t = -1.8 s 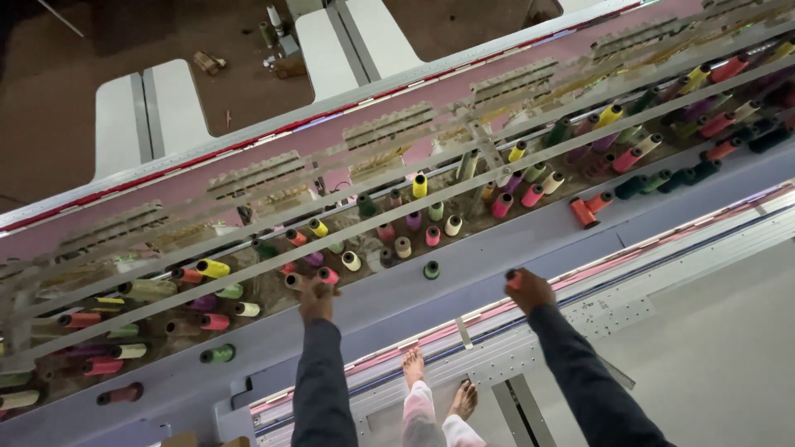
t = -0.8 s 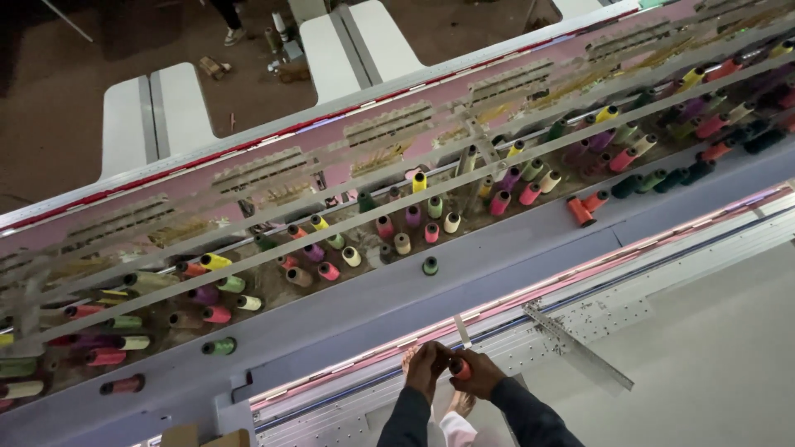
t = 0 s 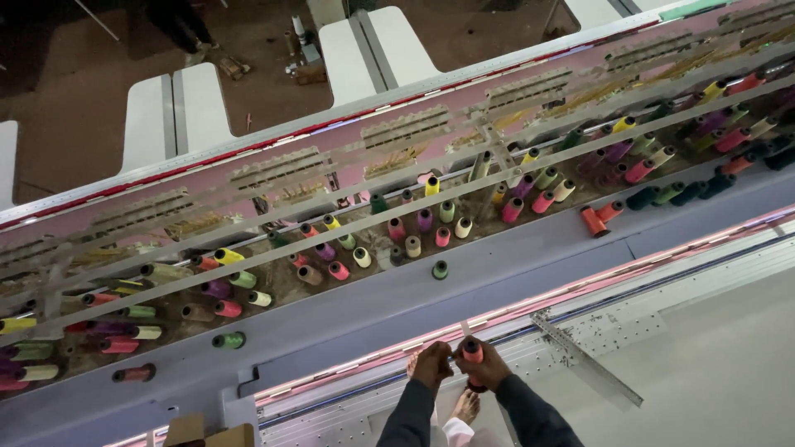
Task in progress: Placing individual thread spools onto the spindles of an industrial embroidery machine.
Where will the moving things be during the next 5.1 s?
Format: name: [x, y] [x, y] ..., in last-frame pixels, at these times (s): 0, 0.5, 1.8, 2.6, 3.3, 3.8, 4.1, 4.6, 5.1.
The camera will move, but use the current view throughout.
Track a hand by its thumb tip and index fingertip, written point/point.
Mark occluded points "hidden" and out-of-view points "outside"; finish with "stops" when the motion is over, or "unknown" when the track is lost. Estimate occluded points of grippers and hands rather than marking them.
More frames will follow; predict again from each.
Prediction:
orange thread spool: [472, 351] [473, 332] [471, 279] [471, 254] stops
left hand: [450, 362]/[450, 352] [434, 324]/[440, 329] [426, 318]/[422, 307] [420, 312]/[415, 297] [323, 387]/[310, 371] outside/[220, 441] outside/[194, 437] [178, 416]/[160, 404] [174, 380]/[158, 369]
right hand: [456, 361]/[458, 357] [460, 317]/[465, 316] [460, 275]/[474, 271] [462, 287]/[471, 270] [322, 370]/[323, 345] [232, 438]/[232, 410] [204, 437]/[207, 408] [175, 400]/[170, 380] [158, 372]/[158, 355]

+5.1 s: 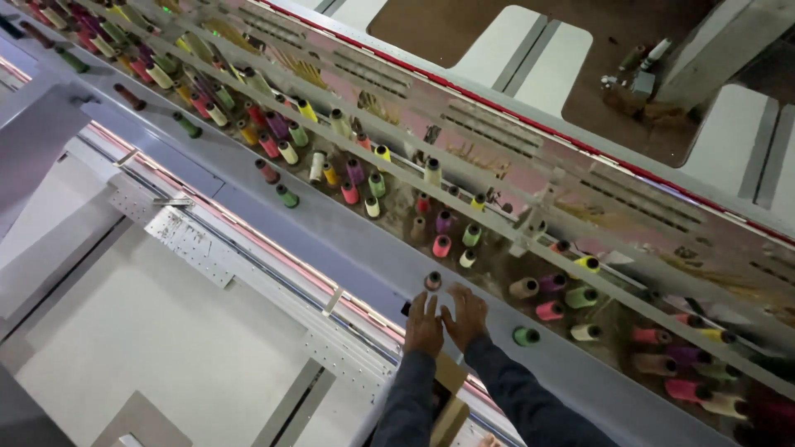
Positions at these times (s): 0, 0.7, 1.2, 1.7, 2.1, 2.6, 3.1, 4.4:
dusty pink thread spool: [432, 282] [430, 288] [506, 344] outside outside outside outside [710, 376]
orange thread spool: [689, 320] [689, 320] [689, 320] [689, 320] [689, 320] [689, 320] [689, 320] [664, 318]
left hand: [439, 318]/[434, 295] [432, 310]/[428, 289] [501, 338]/[495, 324] outside/[653, 436] outside outside outside [646, 336]/[649, 312]
right hand: [442, 304]/[447, 288] [437, 295]/[432, 284] [522, 333]/[516, 328] outside outside outside outside [664, 378]/[685, 371]

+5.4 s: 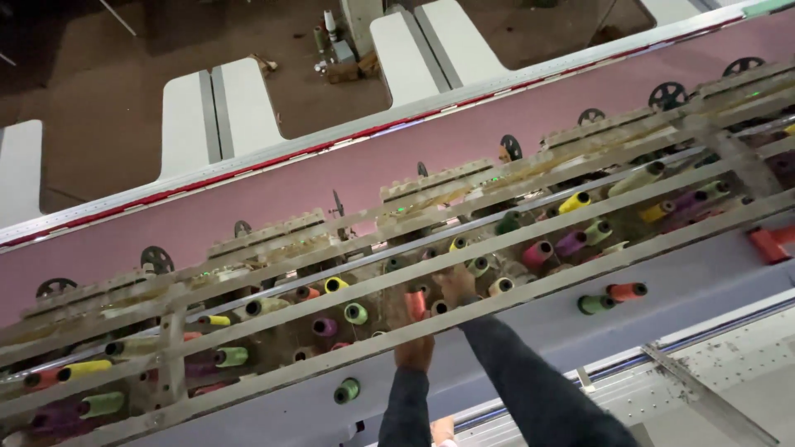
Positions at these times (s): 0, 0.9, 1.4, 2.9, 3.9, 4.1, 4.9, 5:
orange thread spool: [416, 304] [490, 409] outside [605, 411] outside [514, 395] outside [589, 416]
left hand: [423, 305]/[405, 291] [473, 373]/[469, 372] [450, 352]/[461, 355] [434, 361]/[447, 366] [430, 307]/[435, 316] [430, 313]/[439, 321] [401, 331]/[402, 329] [385, 324]/[375, 314]
right hand: [438, 279]/[438, 264] [474, 386]/[472, 404] outside/[504, 422] [568, 360]/[580, 340] [494, 356]/[478, 328] [483, 345]/[492, 314] [529, 411]/[530, 387] [549, 382]/[550, 358]

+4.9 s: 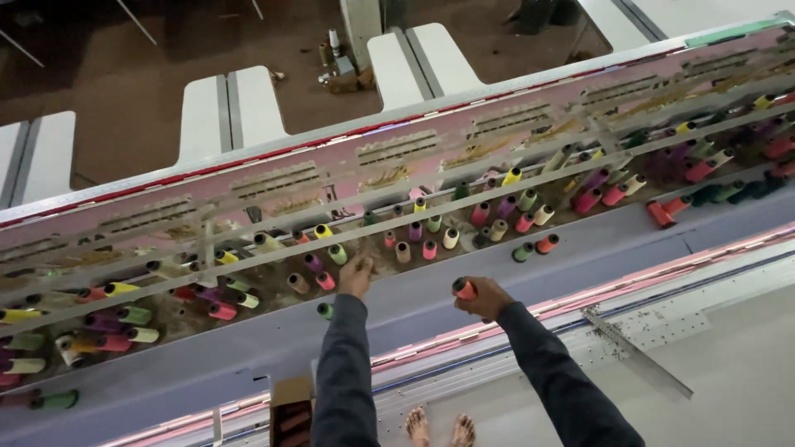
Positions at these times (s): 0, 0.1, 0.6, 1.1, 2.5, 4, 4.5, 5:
orange thread spool: [465, 289] [482, 285] [490, 327] [440, 359] [439, 279] [447, 269] stops
left hand: [369, 258]/[371, 258] [358, 256]/[352, 250] [365, 323]/[371, 330] [417, 336]/[422, 342] [386, 340]/[387, 330] [329, 414]/[321, 407] outside outside
right hand: [454, 304]/[458, 292] [475, 293]/[479, 279] [485, 337]/[487, 328] [429, 367]/[431, 357] [433, 283]/[442, 273] [331, 391]/[331, 364] [314, 429]/[306, 414] [341, 433]/[330, 421]

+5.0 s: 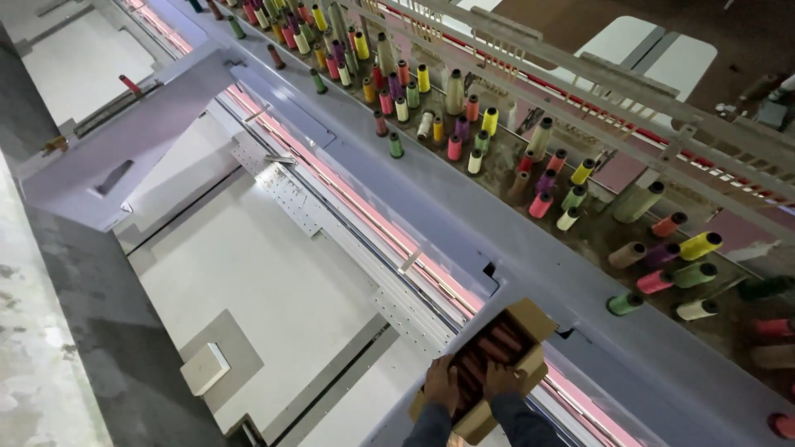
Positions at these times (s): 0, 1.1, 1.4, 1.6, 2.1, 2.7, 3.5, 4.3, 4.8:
dusty pink thread spool: hidden [471, 357] [484, 359] [524, 354] [636, 368] [771, 399] outside [723, 373] [722, 362]
left hand: [454, 364]/[453, 350] [457, 360]/[458, 343] [475, 348]/[481, 344] [504, 338]/[505, 329] [611, 362]/[619, 369] [667, 400]/[670, 408] [647, 394]/[666, 404] [645, 371]/[636, 356] [662, 395]/[677, 398]
right hand: [491, 381]/[490, 362] [473, 373]/[486, 354] [483, 361]/[497, 349] [520, 362]/[532, 344] [667, 362]/[675, 353] outside/[780, 395] outside [750, 374]/[727, 352] [748, 364]/[724, 343]

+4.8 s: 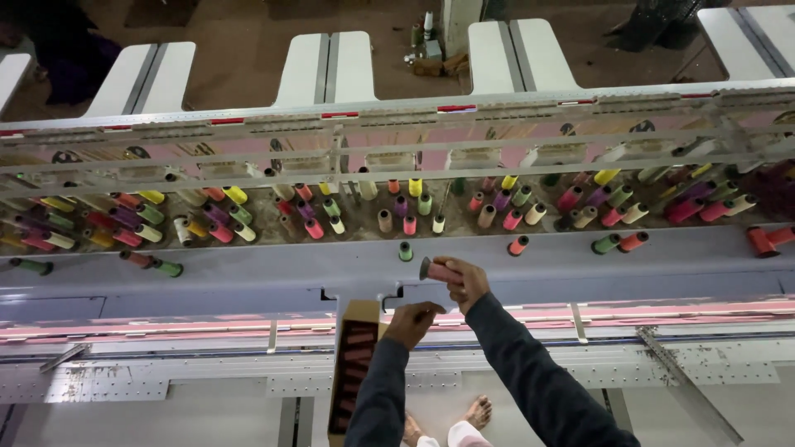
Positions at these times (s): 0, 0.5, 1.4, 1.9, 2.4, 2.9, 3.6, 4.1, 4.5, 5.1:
dusty pink thread spool: [441, 272] [448, 267] [515, 238] [512, 229] [446, 236] [418, 234] [409, 215] [403, 219] [398, 205] [390, 182]
orange thread spool: [394, 186] [394, 186] [394, 186] [394, 186] [394, 186] [394, 186] [399, 191] [388, 201] [364, 194] [370, 226]
left hand: [435, 313]/[443, 307] [419, 317]/[419, 309] [426, 306]/[438, 309] [399, 304]/[409, 312] [424, 269]/[423, 258] [399, 225]/[398, 219] [410, 191]/[411, 185] [390, 200]/[389, 184] [375, 208]/[372, 192] [382, 229]/[375, 228]
right hand: [449, 265]/[437, 259] [454, 259]/[444, 255] [514, 230]/[523, 218] [515, 230]/[518, 212] [443, 237]/[445, 222] [417, 235]/[422, 229] [404, 223]/[403, 211] [399, 223]/[401, 216] [391, 200]/[402, 182] [393, 245]/[401, 229]

